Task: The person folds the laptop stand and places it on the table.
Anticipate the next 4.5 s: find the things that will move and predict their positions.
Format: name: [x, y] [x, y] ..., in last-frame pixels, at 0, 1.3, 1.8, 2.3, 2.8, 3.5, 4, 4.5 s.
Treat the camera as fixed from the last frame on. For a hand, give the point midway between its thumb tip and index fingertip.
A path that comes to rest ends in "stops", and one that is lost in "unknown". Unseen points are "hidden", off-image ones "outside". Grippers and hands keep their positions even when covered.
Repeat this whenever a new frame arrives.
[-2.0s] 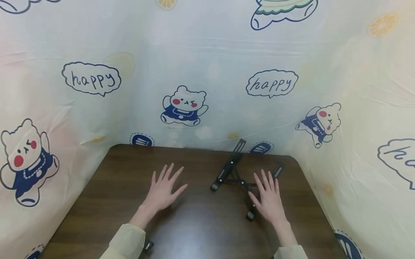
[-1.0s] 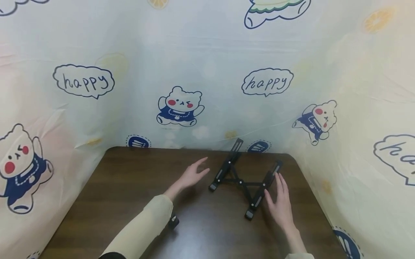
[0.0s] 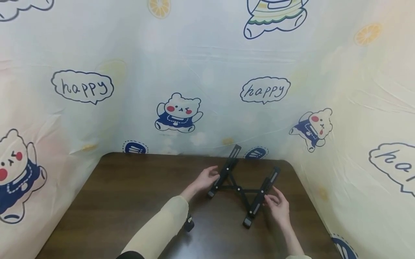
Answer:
black folding laptop stand: [239, 189] [228, 192] [227, 194] [223, 196] [217, 196] [213, 197] stops
left hand: [212, 171] [202, 174] [201, 177] [195, 182] [188, 184] [183, 185] [181, 187] [181, 189]
right hand: [264, 193] [250, 191] [250, 192] [244, 191] [238, 190] [233, 189] stops

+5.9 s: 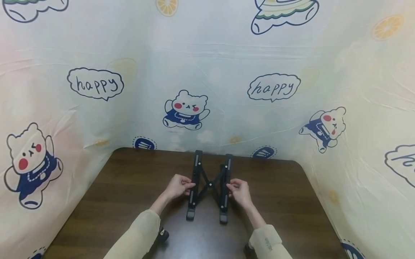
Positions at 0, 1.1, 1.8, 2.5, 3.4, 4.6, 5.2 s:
black folding laptop stand: [210, 185] [204, 183] stops
left hand: [187, 186] [187, 185] [187, 185] [189, 186] [190, 175] [186, 174] [189, 189]
right hand: [221, 185] [206, 184] [197, 183] [198, 183] [204, 176] [204, 170] [204, 162]

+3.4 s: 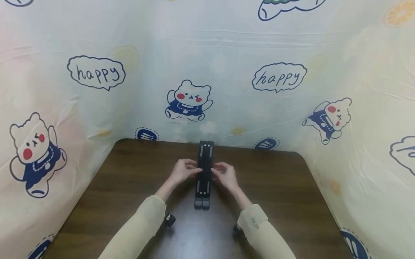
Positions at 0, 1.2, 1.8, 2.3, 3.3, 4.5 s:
left hand: [193, 167] [189, 165] [192, 180] [191, 183] [192, 183] [190, 177]
right hand: [207, 168] [207, 161] [207, 154] [207, 153] [209, 155] [212, 159]

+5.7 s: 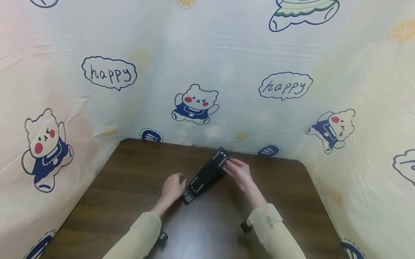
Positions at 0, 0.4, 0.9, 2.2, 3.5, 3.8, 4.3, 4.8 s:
left hand: [179, 179] [178, 186] [176, 188] [175, 185] [175, 181] [175, 179] [177, 176] [177, 175]
right hand: [223, 160] [222, 156] [222, 157] [223, 164] [224, 166] stops

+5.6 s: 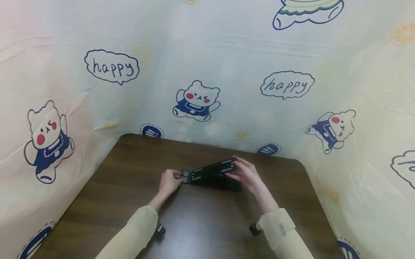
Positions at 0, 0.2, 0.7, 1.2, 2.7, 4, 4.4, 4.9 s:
left hand: [176, 177] [175, 177] [175, 174] [176, 171] [184, 184] [188, 181] [190, 179] [191, 178]
right hand: [228, 160] [228, 160] [227, 164] [227, 167] [229, 187] [227, 191] [225, 193] [224, 193]

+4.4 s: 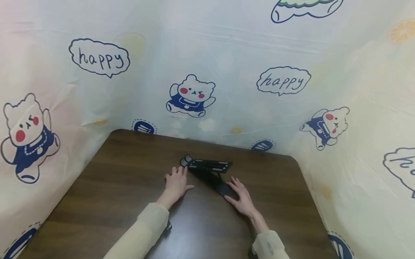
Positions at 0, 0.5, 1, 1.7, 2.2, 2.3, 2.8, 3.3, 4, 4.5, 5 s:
left hand: [184, 177] [185, 176] [187, 176] [194, 182] [196, 185] [196, 185] [199, 187] [199, 186] [201, 193] stops
right hand: [220, 190] [219, 191] [217, 192] [218, 192] [216, 193] [215, 194] [210, 200] [208, 201] [211, 198] [209, 199] [207, 200]

